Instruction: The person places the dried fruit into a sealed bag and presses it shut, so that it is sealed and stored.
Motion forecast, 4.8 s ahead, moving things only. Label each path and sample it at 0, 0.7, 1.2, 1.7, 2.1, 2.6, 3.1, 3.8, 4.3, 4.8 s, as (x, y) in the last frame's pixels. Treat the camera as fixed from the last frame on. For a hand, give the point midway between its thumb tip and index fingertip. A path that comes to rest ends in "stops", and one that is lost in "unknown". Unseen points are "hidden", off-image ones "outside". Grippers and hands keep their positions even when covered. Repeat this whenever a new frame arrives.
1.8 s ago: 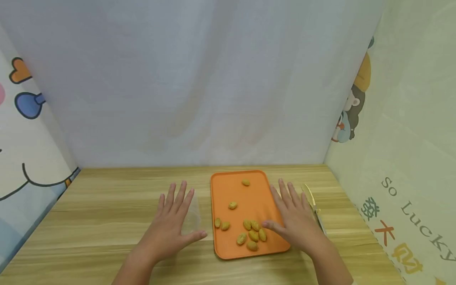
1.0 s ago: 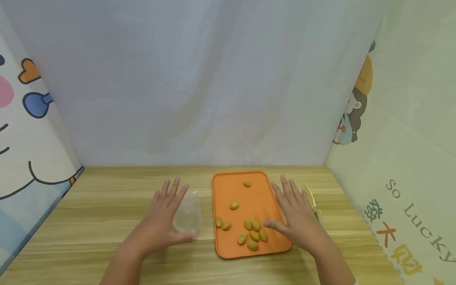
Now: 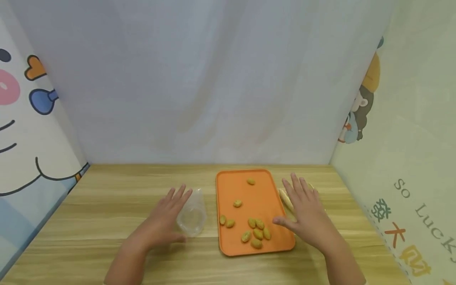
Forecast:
right hand: (273, 196) (302, 200) (304, 205) (304, 215) (306, 224) (311, 221) (310, 212) (309, 207) stops

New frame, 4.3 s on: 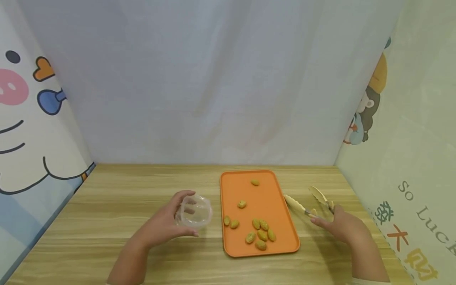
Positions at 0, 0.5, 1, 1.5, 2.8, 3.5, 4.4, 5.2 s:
small clear zip bag: (194, 211) (194, 211) (193, 211) (193, 212) (197, 214) (198, 218) stops
yellow-tipped metal tongs: (318, 211) (319, 211) (320, 213) (320, 207) (302, 196) (290, 191) (281, 187) (280, 185)
right hand: (316, 208) (316, 209) (316, 212) (315, 206) (297, 197) (286, 196) (280, 190) (281, 189)

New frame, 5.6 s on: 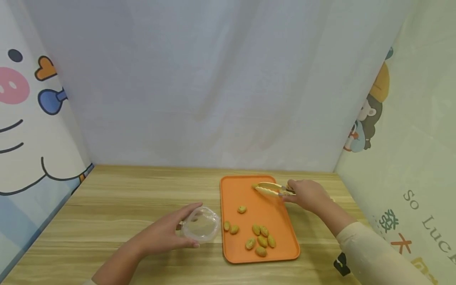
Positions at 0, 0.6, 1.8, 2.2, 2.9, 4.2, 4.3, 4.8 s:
yellow-tipped metal tongs: (281, 192) (285, 192) (289, 201) (291, 204) (292, 208) (287, 212) (286, 213) (281, 217)
yellow dried fruit piece: (255, 187) (259, 187) (259, 191) (259, 195) (258, 197) (250, 199) (248, 200) (240, 204)
right hand: (282, 195) (285, 197) (290, 207) (291, 210) (293, 213) (290, 218) (289, 219) (284, 224)

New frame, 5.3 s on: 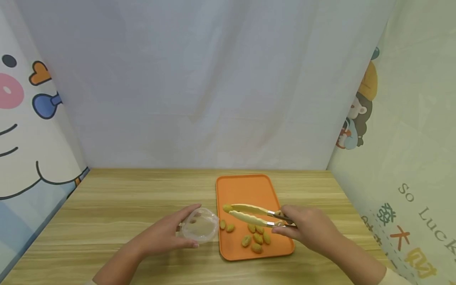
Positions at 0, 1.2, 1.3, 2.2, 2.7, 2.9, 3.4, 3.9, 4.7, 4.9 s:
yellow-tipped metal tongs: (271, 219) (256, 222) (256, 222) (272, 213) (283, 213) (288, 215) (296, 222) (302, 232) (305, 241) (306, 243)
yellow dried fruit piece: (227, 208) (210, 216) (211, 216) (206, 226) stops
right hand: (274, 224) (258, 226) (258, 226) (273, 219) (285, 220) (289, 221) (297, 227) (304, 235) (306, 243) (307, 244)

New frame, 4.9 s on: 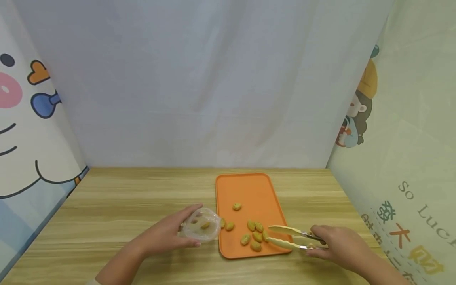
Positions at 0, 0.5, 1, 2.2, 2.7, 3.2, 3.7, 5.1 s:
yellow-tipped metal tongs: (304, 241) (302, 241) (301, 239) (300, 236) (297, 231) (292, 229) (287, 227) (257, 227)
yellow dried fruit piece: (266, 235) (266, 235) (266, 235) (262, 230) (258, 224) (252, 218) (246, 216) (211, 221)
right hand: (304, 242) (303, 243) (302, 241) (301, 239) (296, 234) (291, 231) (286, 230) (257, 229)

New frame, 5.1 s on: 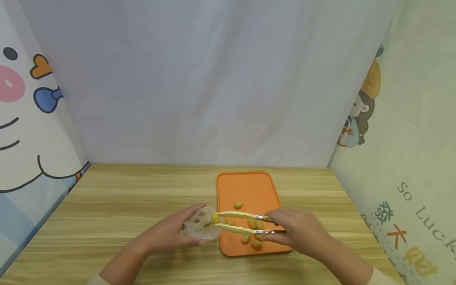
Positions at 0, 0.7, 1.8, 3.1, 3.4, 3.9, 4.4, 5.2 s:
yellow-tipped metal tongs: (259, 225) (255, 222) (260, 218) (274, 206) (276, 205) (275, 207) (274, 208) (269, 209)
yellow dried fruit piece: (215, 219) (210, 217) (205, 228) stops
right hand: (259, 226) (254, 223) (259, 220) (272, 211) (275, 211) (275, 212) (274, 213) (270, 213)

